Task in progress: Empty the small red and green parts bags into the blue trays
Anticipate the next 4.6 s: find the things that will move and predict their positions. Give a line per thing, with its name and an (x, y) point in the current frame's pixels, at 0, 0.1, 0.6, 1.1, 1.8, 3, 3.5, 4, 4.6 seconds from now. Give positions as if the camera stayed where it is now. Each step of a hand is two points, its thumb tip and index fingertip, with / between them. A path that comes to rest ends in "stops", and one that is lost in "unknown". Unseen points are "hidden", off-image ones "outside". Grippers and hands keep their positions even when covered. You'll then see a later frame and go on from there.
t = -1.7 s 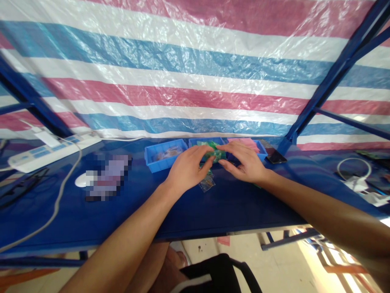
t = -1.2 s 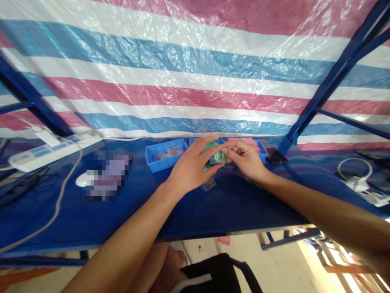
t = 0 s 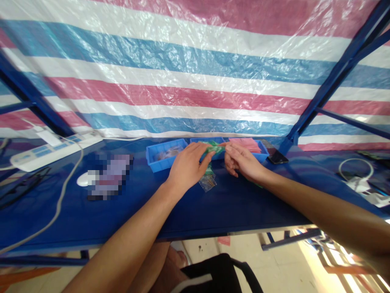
small bag of green parts: (258, 184) (258, 184) (258, 184) (258, 184) (258, 184) (258, 184) hidden hidden (232, 159)
small clear bag of reddish parts: (231, 165) (231, 165) (231, 165) (231, 165) (231, 165) (231, 165) (220, 168) (225, 174) (225, 174)
left hand: (215, 155)/(214, 152) (214, 155)/(214, 149) (215, 160)/(220, 152) (218, 158)/(217, 138) (207, 149)/(205, 132) (208, 159)/(209, 150) (208, 155)/(212, 153) (221, 170)/(226, 167) (226, 179)/(220, 180)
right hand: (225, 149)/(222, 152) (223, 153)/(222, 154) (224, 149)/(229, 158) (223, 152)/(228, 160) (229, 142)/(221, 155) (225, 153)/(224, 157) (220, 177)/(222, 175) unknown

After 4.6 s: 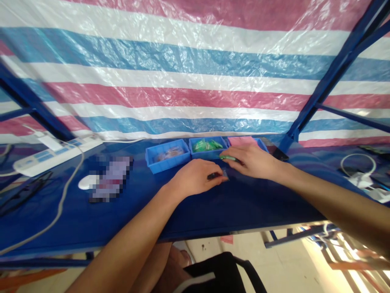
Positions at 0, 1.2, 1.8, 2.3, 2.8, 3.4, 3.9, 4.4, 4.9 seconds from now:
small bag of green parts: (229, 159) (227, 158) (226, 160) (221, 161) (224, 154) (223, 161) (221, 152) (215, 145) hidden
left hand: (225, 179)/(220, 180) (223, 168)/(225, 158) (223, 171)/(227, 162) (223, 169)/(228, 152) (219, 161)/(223, 152) (217, 163)/(227, 155) (221, 164)/(223, 143) (214, 159)/(216, 141) (211, 165)/(212, 150)
right hand: (227, 164)/(221, 162) (230, 156)/(228, 149) (231, 153)/(224, 154) (227, 154)/(230, 163) (233, 152)/(226, 158) (228, 153)/(233, 163) (226, 157)/(227, 162) (227, 152)/(222, 156) (221, 167)/(219, 170)

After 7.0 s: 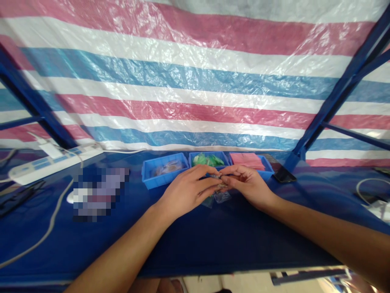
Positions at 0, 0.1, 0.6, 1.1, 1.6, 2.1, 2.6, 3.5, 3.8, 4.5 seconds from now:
small bag of green parts: (208, 200) (208, 200) (208, 200) (208, 200) (208, 200) (208, 200) (208, 200) (212, 172) (214, 175) (218, 180)
small clear bag of reddish parts: (220, 180) (221, 181) (220, 186) (219, 183) (217, 176) (219, 179) (215, 173) (207, 199) stops
left hand: (217, 189)/(223, 184) (217, 188)/(223, 184) (216, 186)/(220, 179) (216, 187)/(222, 181) (215, 183)/(220, 166) (217, 183)/(221, 179) (210, 173)/(217, 169) (203, 169)/(209, 162) (222, 195)/(235, 181) (219, 181)/(222, 170)
right hand: (224, 179)/(221, 174) (223, 178)/(219, 175) (221, 183)/(218, 179) (223, 177)/(221, 176) (222, 180)/(219, 184) (226, 174)/(220, 172) (223, 180)/(220, 181) (222, 184)/(216, 178) (228, 178)/(224, 170) (223, 183)/(220, 179)

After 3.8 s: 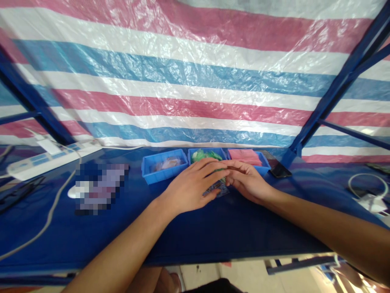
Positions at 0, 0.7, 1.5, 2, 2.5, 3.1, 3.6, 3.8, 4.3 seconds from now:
small bag of green parts: (212, 169) (216, 174) (219, 168) (220, 166) (216, 168) (209, 156) hidden hidden hidden
left hand: (220, 190)/(232, 175) (217, 176)/(220, 165) (213, 172)/(218, 167) (210, 167)/(216, 158) (215, 170)/(218, 162) (200, 167)/(206, 161) (198, 162)/(204, 156) (204, 171)/(208, 161) (202, 170)/(207, 162)
right hand: (226, 173)/(222, 165) (221, 177)/(219, 174) (226, 167)/(221, 160) (227, 166)/(232, 171) (222, 178)/(220, 174) (219, 182)/(217, 181) (218, 184)/(217, 184) (218, 184)/(217, 184) (218, 218)/(205, 206)

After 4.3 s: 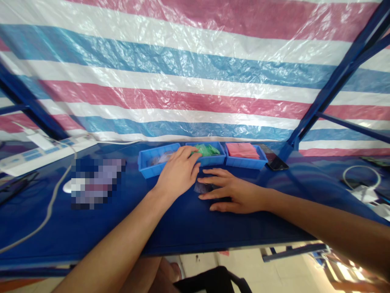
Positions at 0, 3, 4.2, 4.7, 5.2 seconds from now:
small clear bag of reddish parts: (202, 187) (211, 175) (218, 161) stops
left hand: (198, 164)/(204, 156) (200, 220)/(206, 199) (216, 168)/(219, 151) (211, 164)/(219, 154) (219, 173)/(222, 152)
right hand: (214, 210)/(201, 199) (221, 177)/(215, 174) (223, 162)/(224, 171) (226, 161)/(221, 167) (224, 162)/(224, 167)

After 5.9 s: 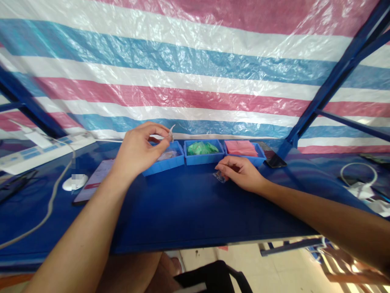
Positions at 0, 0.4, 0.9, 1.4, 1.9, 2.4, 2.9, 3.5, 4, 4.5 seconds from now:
small clear bag of reddish parts: (170, 133) (165, 154) hidden hidden hidden hidden hidden hidden hidden hidden
small clear bag of reddish parts: (221, 176) (220, 177) (222, 174) (219, 176) (220, 171) (218, 166) (216, 160) (217, 158) (217, 160) (215, 166)
left hand: (171, 139)/(171, 140) (160, 153)/(169, 149) (209, 172)/(218, 159) (215, 174)/(221, 154) (217, 174)/(220, 162) (215, 166)/(221, 163) (213, 162)/(216, 150) (213, 161)/(214, 146) (213, 162)/(213, 145) (213, 166)/(215, 151)
right hand: (218, 167)/(218, 171) (214, 185)/(211, 178) (220, 175)/(215, 174) (218, 171)/(217, 165) (221, 163)/(220, 158) (221, 162)/(218, 160) (220, 163)/(217, 166) (220, 162)/(215, 171) (220, 163)/(215, 169) (218, 167)/(218, 168)

